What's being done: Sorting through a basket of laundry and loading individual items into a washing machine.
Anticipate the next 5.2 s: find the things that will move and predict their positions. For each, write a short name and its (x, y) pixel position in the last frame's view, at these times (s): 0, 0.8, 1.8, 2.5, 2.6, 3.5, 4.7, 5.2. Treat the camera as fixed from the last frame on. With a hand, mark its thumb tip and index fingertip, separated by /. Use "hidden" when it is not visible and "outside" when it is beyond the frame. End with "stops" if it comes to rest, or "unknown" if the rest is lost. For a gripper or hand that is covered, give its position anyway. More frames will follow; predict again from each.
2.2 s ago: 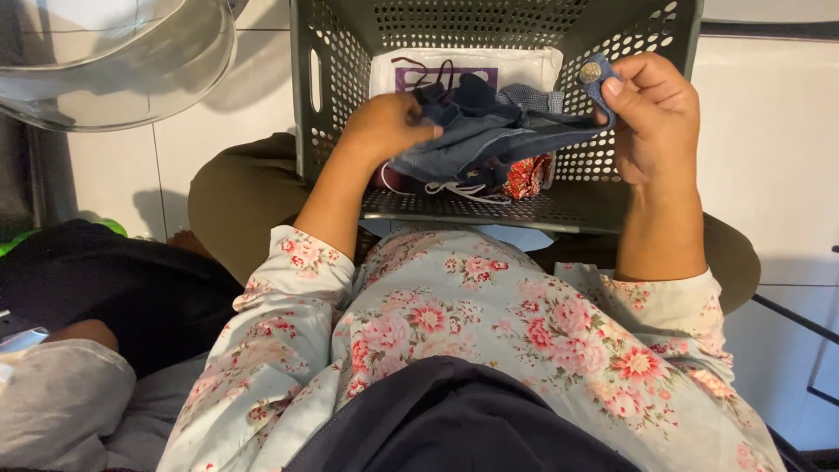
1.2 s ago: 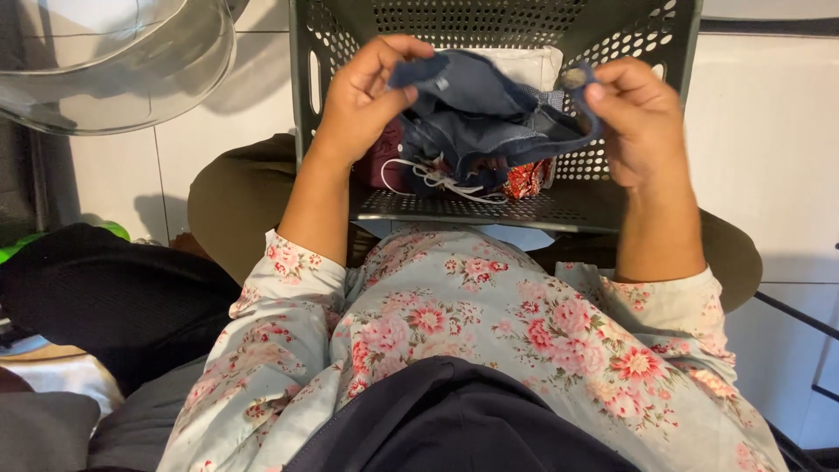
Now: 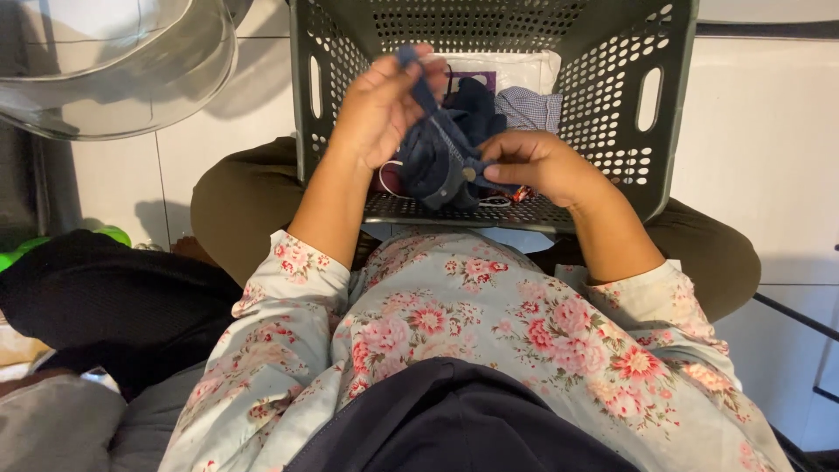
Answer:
blue denim overalls: (450, 147) (460, 145) (458, 145) (476, 153) (476, 153) (474, 154) (463, 132) (465, 130)
left hand: (413, 69)/(425, 50) (432, 81)/(437, 57) (438, 95)/(444, 67) (469, 117)/(474, 102) (467, 112)/(469, 99) (458, 117)/(464, 101) (418, 61)/(441, 48) (452, 162)/(436, 117)
right hand: (492, 176)/(487, 172) (509, 134)/(505, 131) (489, 172)/(484, 170) (517, 129)/(512, 127) (516, 129)/(509, 129) (523, 131)/(504, 125) (511, 143)/(523, 140) (489, 145)/(493, 142)

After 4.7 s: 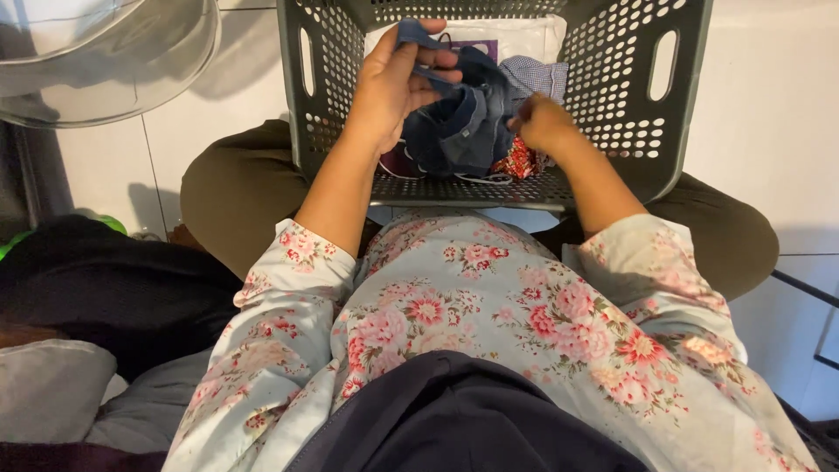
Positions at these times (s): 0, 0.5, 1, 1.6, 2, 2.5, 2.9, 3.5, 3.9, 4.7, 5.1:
blue denim overalls: (461, 115) (464, 113) (466, 104) (485, 111) (471, 108) (473, 118) (483, 109) (472, 132) (497, 111) (484, 120) (518, 101)
left hand: (412, 40)/(436, 25) (452, 147)/(434, 99) (444, 81)/(448, 55) (458, 127)/(464, 117) (456, 99)/(459, 103) (466, 101)/(472, 117) (482, 154)/(482, 139) (449, 141)/(460, 103) (442, 124)/(443, 107) (467, 132)/(472, 122) (428, 107)/(433, 104)
right hand: (513, 125)/(525, 121) (490, 127)/(494, 124) (483, 131)/(482, 115) (524, 142)/(508, 75) (464, 180)/(485, 96) (468, 146)/(474, 99) (514, 98)/(512, 121) (495, 129)/(497, 131) (586, 63)/(579, 51) (500, 111)/(501, 113) (640, 29)/(639, 32)

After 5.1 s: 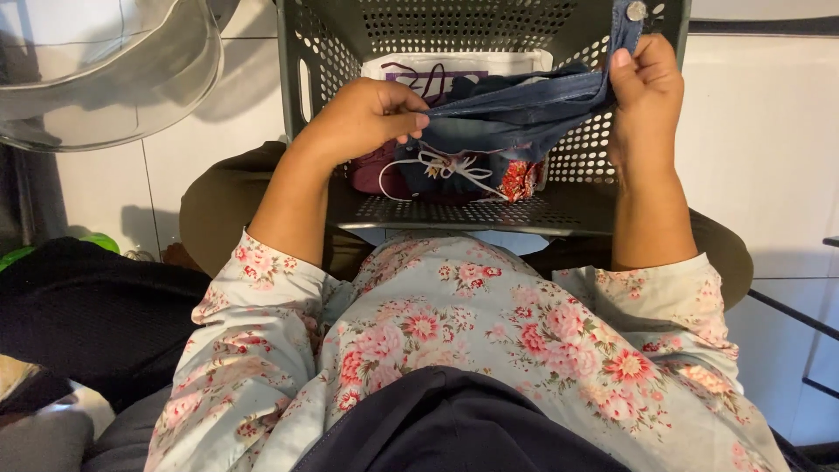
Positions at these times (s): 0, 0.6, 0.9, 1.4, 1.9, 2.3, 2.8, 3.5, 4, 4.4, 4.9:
blue denim overalls: (505, 121) (474, 135) (471, 137) (467, 140) (470, 140) (481, 141) (471, 140) stops
left hand: (419, 125)/(424, 122) (447, 114)/(463, 72) (451, 114)/(454, 69) (452, 116)/(451, 77) (452, 137)/(454, 93) (463, 147)/(455, 147) (454, 106)/(467, 120) (447, 116)/(453, 115) (456, 126)/(457, 119) (463, 134)/(464, 129) (463, 133)/(464, 134)
right hand: (616, 56)/(615, 59) (512, 126)/(509, 116) (501, 133)/(497, 130) (489, 141)/(480, 130) (500, 135)/(488, 124) (521, 117)/(505, 96) (490, 136)/(491, 133) (502, 140)/(500, 134) (496, 150)/(495, 156) (492, 154)/(485, 150) (489, 159)/(483, 148)

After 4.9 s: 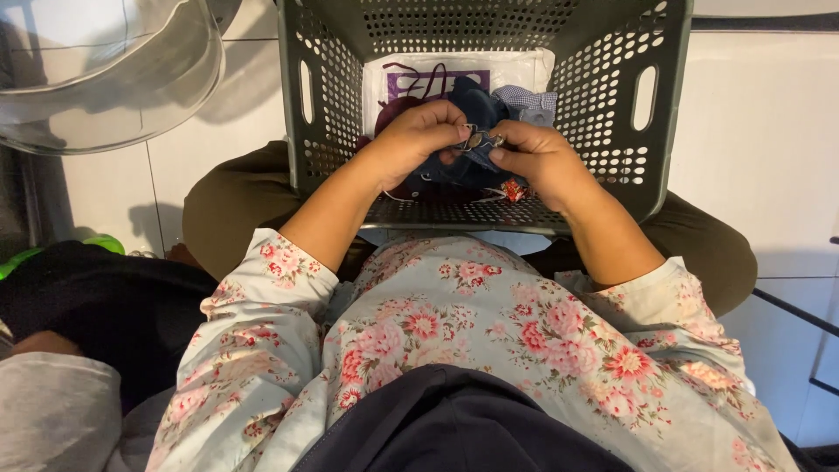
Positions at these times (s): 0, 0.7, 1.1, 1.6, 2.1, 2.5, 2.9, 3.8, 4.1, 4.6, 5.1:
blue denim overalls: (469, 142) (468, 141) (470, 139) (472, 134) (479, 141) (477, 138) (485, 133) (504, 126) (491, 117) stops
left hand: (464, 132)/(465, 134) (447, 133)/(446, 126) (448, 138)/(451, 132) (455, 141)/(453, 154) (454, 120)/(453, 133) (454, 105)/(461, 120) (480, 153)/(479, 126) (466, 131)/(470, 131) (437, 84)/(437, 85) (444, 116)/(467, 86) (454, 137)/(453, 100)
right hand: (491, 158)/(484, 147) (502, 157)/(489, 146) (499, 160)/(491, 151) (492, 159)/(484, 157) (494, 137)/(487, 138) (496, 140)/(485, 104) (515, 114)/(511, 99) (602, 133)/(596, 125) (584, 125)/(584, 111) (537, 126)/(539, 107) (539, 116)/(535, 66)

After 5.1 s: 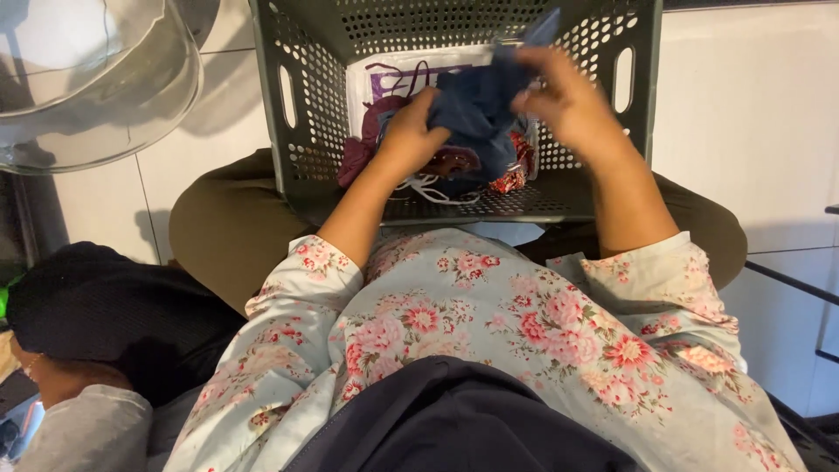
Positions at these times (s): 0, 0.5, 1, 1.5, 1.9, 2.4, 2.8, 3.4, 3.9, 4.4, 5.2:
blue denim overalls: (478, 115) (474, 120) (437, 79) (480, 65) (443, 99) (465, 113) (490, 61) (441, 70) (461, 73) (458, 101) (441, 113)
left hand: (442, 133)/(439, 96) (474, 165)/(458, 70) (441, 87)/(431, 86) (424, 74)/(409, 98) (467, 108)/(448, 89) (456, 128)/(456, 102) (446, 106)/(424, 89) (435, 112)/(414, 65) (485, 165)/(480, 89) (439, 98)/(424, 95) (420, 99)/(386, 83)
right hand: (523, 108)/(517, 57) (494, 120)/(487, 104) (456, 118)/(492, 65) (481, 104)/(507, 67) (461, 112)/(493, 103) (523, 65)/(499, 70) (540, 68)/(567, 10) (505, 87)/(514, 51) (508, 105)/(513, 62) (510, 62)/(511, 59) (481, 109)/(513, 116)

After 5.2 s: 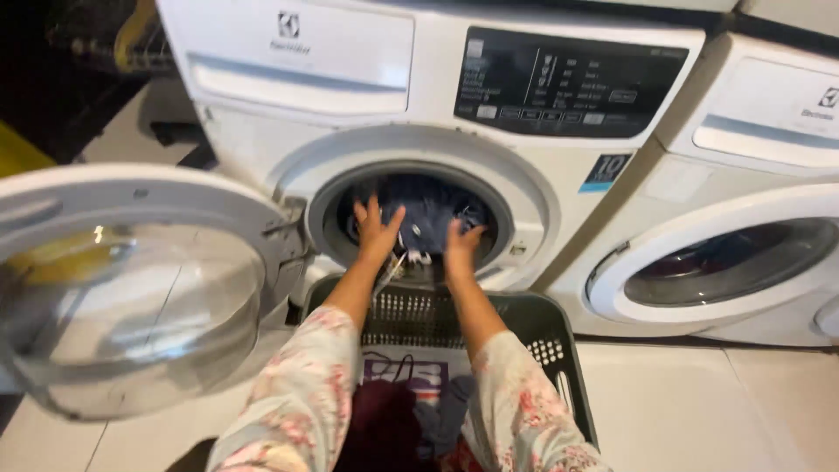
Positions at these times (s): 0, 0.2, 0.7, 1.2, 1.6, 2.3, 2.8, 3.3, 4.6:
blue denim overalls: (422, 223) (415, 216) (432, 112) (432, 112) (432, 112) (432, 112) (432, 112) hidden hidden
blue-and-white checked garment: hidden hidden (444, 402) (432, 314) (446, 262) (437, 289) (428, 275) (458, 276) (427, 261)
maroon garment with strings: (384, 422) (384, 422) (384, 422) (397, 338) (392, 311) (372, 323) (387, 313) (381, 267) (384, 315)
left hand: (403, 209)/(375, 193) (417, 224)/(398, 204) (407, 235)/(388, 211) (430, 332)/(417, 302) (415, 231)/(418, 224) (421, 225)/(435, 215) (414, 232)/(427, 218) (430, 244)/(429, 231) (402, 216)/(422, 215)
right hand: (454, 221)/(480, 229) (414, 227)/(440, 220) (409, 301)/(415, 285) (436, 295)/(433, 290) (475, 218)/(468, 212) (468, 254)/(475, 203) (458, 239)/(456, 228) (491, 231)/(480, 222) (448, 262)/(476, 210)

